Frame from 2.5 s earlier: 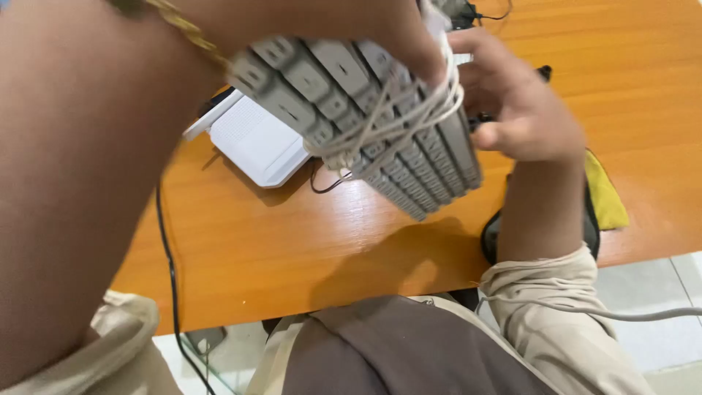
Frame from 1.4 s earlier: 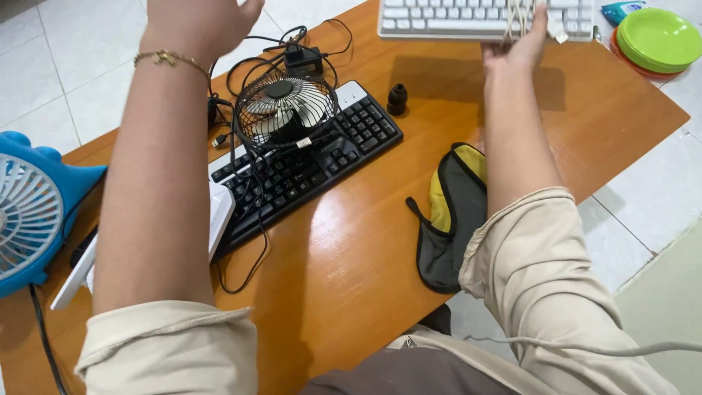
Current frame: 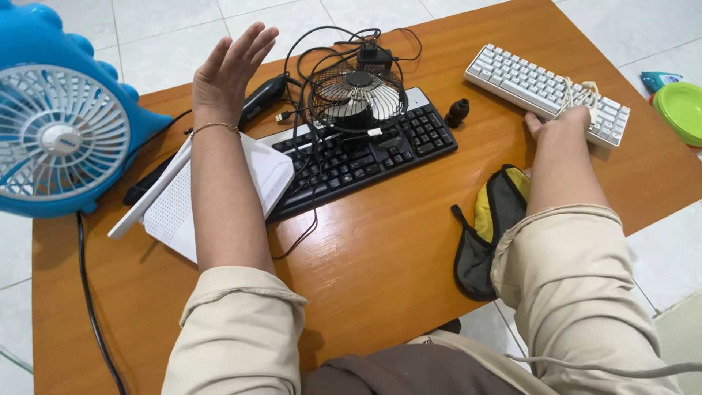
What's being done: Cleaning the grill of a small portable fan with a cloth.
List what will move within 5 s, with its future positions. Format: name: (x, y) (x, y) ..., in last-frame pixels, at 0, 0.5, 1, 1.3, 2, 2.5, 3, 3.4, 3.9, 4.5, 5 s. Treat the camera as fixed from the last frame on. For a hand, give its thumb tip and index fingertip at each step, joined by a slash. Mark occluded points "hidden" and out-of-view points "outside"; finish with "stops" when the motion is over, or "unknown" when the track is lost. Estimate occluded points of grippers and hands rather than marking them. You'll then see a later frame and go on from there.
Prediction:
white keyboard wrapped with its cable: (546, 95) (517, 77) (514, 113) stops
small black wire-grill fan: (356, 97) (356, 97) (356, 97) (328, 93) (320, 12) (297, 142) (282, 235) (285, 233) (287, 226) (275, 232) (275, 232)
yellow and grey cloth: (488, 230) (488, 230) (488, 230) (488, 230) (488, 230) (488, 230) (488, 230) (488, 230) (488, 230) (472, 235) (446, 225)
left hand: (215, 62)/(267, 33) (194, 48)/(242, 22) (222, 36)/(187, 49) (291, 67)/(291, 105) outside/(241, 0) (294, 217)/(243, 143) (276, 283)/(235, 220) (276, 281)/(234, 218) (276, 270)/(218, 218) (269, 274)/(199, 231) (267, 292)/(195, 264)
right hand: (581, 104)/(560, 91) (583, 23)/(562, 33) unknown

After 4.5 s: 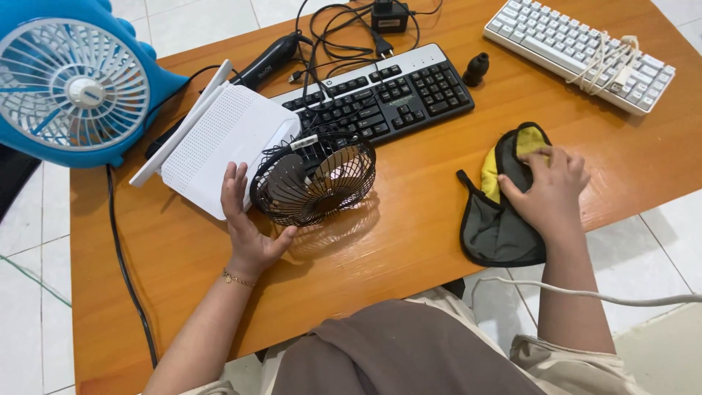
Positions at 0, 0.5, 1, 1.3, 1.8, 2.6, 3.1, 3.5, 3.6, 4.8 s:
yellow and grey cloth: (507, 200) (461, 185) (406, 221) (347, 195) (296, 199) (354, 216) (361, 174) (356, 245) (353, 243) (303, 174)
left hand: (295, 226)/(232, 179) (292, 241)/(225, 204) (362, 217)/(362, 191) (297, 222)/(237, 123) (225, 217)/(210, 206) (314, 209)/(313, 185) (353, 200)/(356, 197) (303, 211)/(342, 190) (275, 207)/(309, 177) (220, 207)/(228, 163)
right hand: (499, 182)/(524, 161) (509, 156)/(519, 130) (450, 163)/(428, 127) (424, 133)/(398, 98) (385, 141)/(339, 106) (411, 145)/(390, 130) (480, 64)/(476, 61) (419, 92)/(424, 83) (407, 109)/(419, 100) (367, 150)/(352, 104)

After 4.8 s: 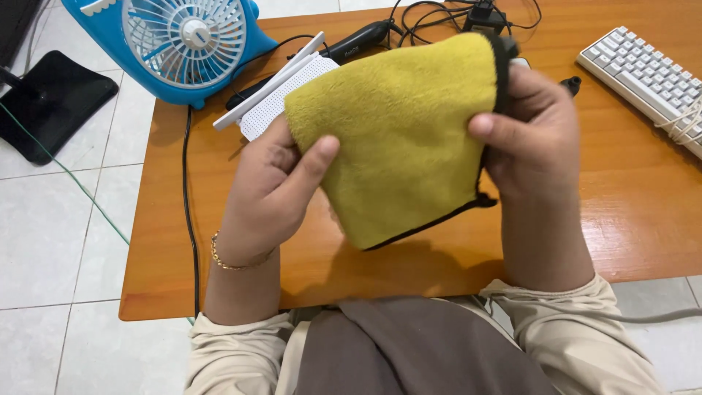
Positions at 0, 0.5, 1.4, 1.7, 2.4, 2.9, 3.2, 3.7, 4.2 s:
yellow and grey cloth: (397, 137) (418, 125) (415, 181) (427, 203) (430, 220) (426, 219) (441, 206) (434, 204) (455, 163)
left hand: (329, 146)/(340, 108) (318, 117)/(317, 108) (411, 186)/(411, 121) (402, 185)/(389, 149) (390, 195)/(387, 177) (396, 229)/(374, 224) (390, 213)/(368, 206) (401, 203)/(386, 200) (408, 167)/(390, 73)
right hand: (478, 122)/(471, 75) (504, 88)/(538, 80) (416, 182)/(403, 122) (415, 187)/(407, 153) (402, 187)/(391, 188) (407, 227)/(406, 203) (417, 215)/(427, 191) (412, 211)/(412, 179) (416, 119)/(425, 112)

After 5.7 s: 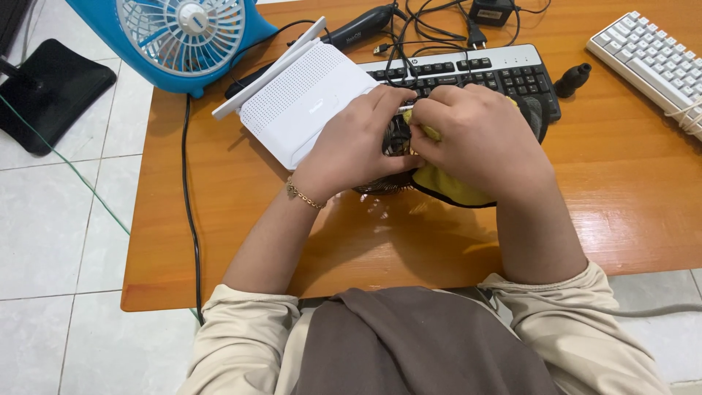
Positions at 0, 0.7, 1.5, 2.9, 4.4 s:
yellow and grey cloth: (456, 176) (456, 200) (460, 176) (457, 178) (454, 179)
left hand: (415, 159)/(409, 99) (409, 154)/(411, 96) (389, 109)/(387, 101) (381, 119)/(390, 108) (394, 102)/(391, 96)
right hand: (417, 129)/(425, 123) (416, 159)/(428, 154) (418, 107)/(425, 101) (420, 106)/(428, 106) (411, 104)/(421, 105)

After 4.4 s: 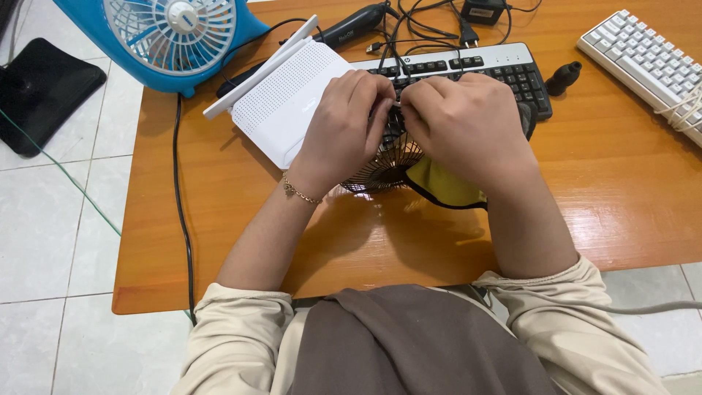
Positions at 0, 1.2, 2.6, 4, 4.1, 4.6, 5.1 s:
left hand: (388, 101)/(385, 94) (393, 100)/(391, 93) (390, 119)/(390, 111) (386, 108)/(381, 106) (385, 107)/(381, 106) (390, 103)/(380, 107) (388, 98)/(380, 99)
right hand: (405, 103)/(415, 104) (406, 103)/(419, 95) (413, 113)/(414, 108) (410, 106)/(412, 96) stops

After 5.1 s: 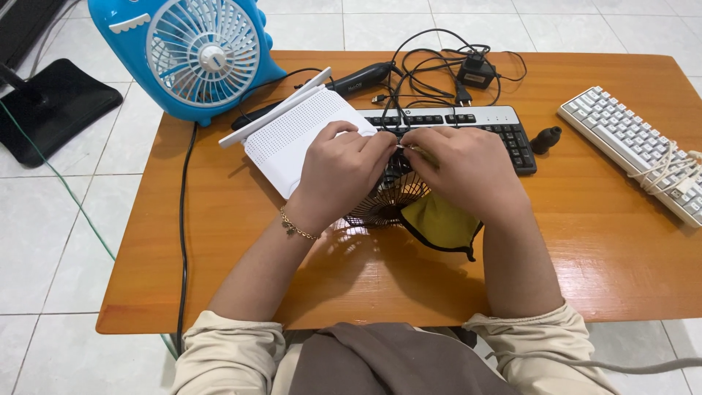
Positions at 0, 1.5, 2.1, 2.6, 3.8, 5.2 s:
small black wire-grill fan: (389, 187) (399, 188) (398, 189) (394, 188) (404, 217) (409, 217)
yellow and grey cloth: (442, 219) (486, 201) (482, 192) (457, 215) (460, 254) (456, 257)
left hand: (394, 146)/(387, 146) (403, 150)/(398, 145) (394, 149)/(388, 147) (396, 154)/(386, 150) (400, 209)/(397, 207) (401, 213)/(395, 195)
right hand: (407, 151)/(411, 143) (479, 153)/(480, 100) (457, 140)/(454, 127) (413, 150)/(419, 145) (419, 220)/(420, 205) (421, 218)/(423, 204)

